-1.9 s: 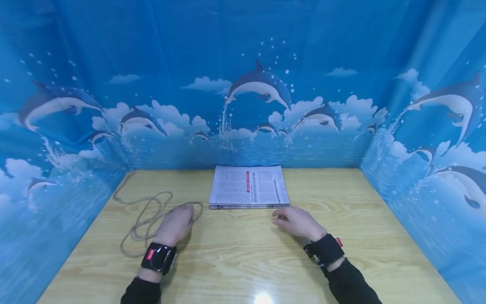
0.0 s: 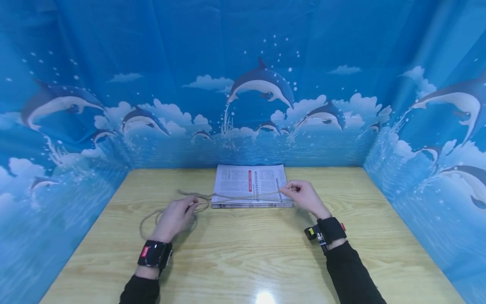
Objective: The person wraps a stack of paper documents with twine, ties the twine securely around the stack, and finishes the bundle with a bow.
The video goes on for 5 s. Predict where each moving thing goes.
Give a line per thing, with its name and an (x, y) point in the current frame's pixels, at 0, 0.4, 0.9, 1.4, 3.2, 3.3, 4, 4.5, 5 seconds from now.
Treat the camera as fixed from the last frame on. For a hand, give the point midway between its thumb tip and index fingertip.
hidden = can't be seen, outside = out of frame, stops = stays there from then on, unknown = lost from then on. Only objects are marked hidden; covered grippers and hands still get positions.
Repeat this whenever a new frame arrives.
beige twine: (199, 205) (216, 203) (235, 208) (246, 211) (244, 213) (243, 210) (246, 210) (247, 213) (248, 218)
left hand: (197, 204) (195, 207) (198, 211) (204, 215) (158, 209) unknown
right hand: (281, 193) (308, 188) (349, 185) (304, 197) (334, 210) (330, 209) (302, 210) (309, 209) (319, 215)

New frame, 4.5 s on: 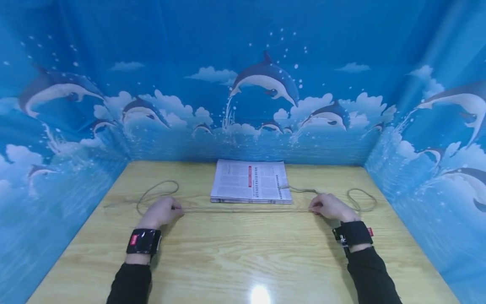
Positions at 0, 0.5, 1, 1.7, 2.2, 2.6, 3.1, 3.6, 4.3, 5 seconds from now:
left hand: (183, 213) (181, 216) (178, 211) (176, 209) (187, 208) (189, 205) (191, 204) (192, 203) (204, 198) (209, 189)
right hand: (309, 210) (319, 216) (318, 218) (307, 211) (293, 199) (300, 190) (293, 189) (296, 184) (285, 197) (287, 198)

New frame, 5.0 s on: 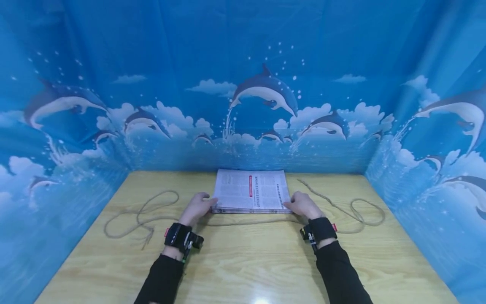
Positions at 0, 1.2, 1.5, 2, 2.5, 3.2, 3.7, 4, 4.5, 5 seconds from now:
stack of newspapers: (251, 191) (247, 193) (245, 194) (244, 194) (242, 189) (245, 191) (251, 193) (252, 198) (247, 208) (248, 213)
left hand: (210, 197) (216, 200) (217, 197) (220, 193) (212, 192) (217, 195) (221, 198) (214, 192) (220, 209) (226, 219)
right hand: (288, 207) (284, 209) (283, 209) (282, 208) (279, 201) (271, 194) (266, 195) (270, 194) (263, 194) (262, 195)

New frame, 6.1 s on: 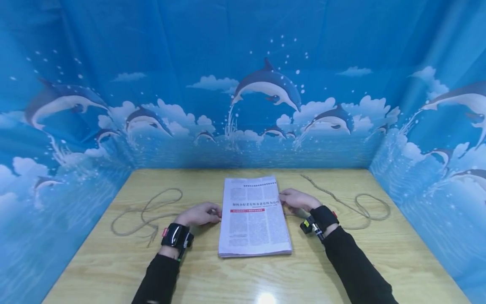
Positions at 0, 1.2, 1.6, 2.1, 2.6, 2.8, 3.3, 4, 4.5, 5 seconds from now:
beige twine: (289, 215) (221, 218) (221, 216) (221, 214) (222, 214) (219, 215) (219, 214) (219, 214) (219, 213) (223, 209)
left hand: (219, 220) (220, 221) (219, 220) (221, 216) (219, 214) (207, 215) (199, 215) (202, 208) (211, 197) (231, 185)
right hand: (276, 201) (282, 208) (281, 207) (282, 212) (287, 211) (292, 214) (291, 212) (295, 209) (284, 185) (270, 176)

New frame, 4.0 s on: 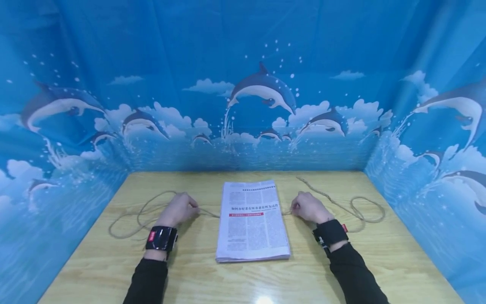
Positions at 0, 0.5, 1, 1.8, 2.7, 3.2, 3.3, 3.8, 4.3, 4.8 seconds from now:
beige twine: (216, 216) (215, 215) (219, 211) (224, 197) (238, 198) (240, 198) (239, 199) (241, 199) (240, 194) (240, 194)
left hand: (198, 210) (207, 199) (228, 187) (233, 182) (237, 187) (240, 187) (239, 188) (238, 205) (238, 195) (233, 196)
right hand: (291, 210) (280, 186) (266, 177) (247, 186) (241, 193) (243, 191) stops

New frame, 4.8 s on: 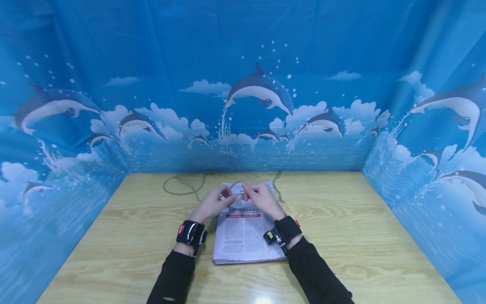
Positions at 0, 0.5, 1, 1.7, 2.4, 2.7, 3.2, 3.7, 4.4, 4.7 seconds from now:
beige twine: (238, 195) (225, 203) (224, 204) (229, 199) (230, 199) (230, 201) (224, 204) stops
left hand: (231, 198) (179, 186) (193, 188) (223, 205) (225, 209) (223, 212) (171, 184) (133, 186) (178, 197) (204, 199)

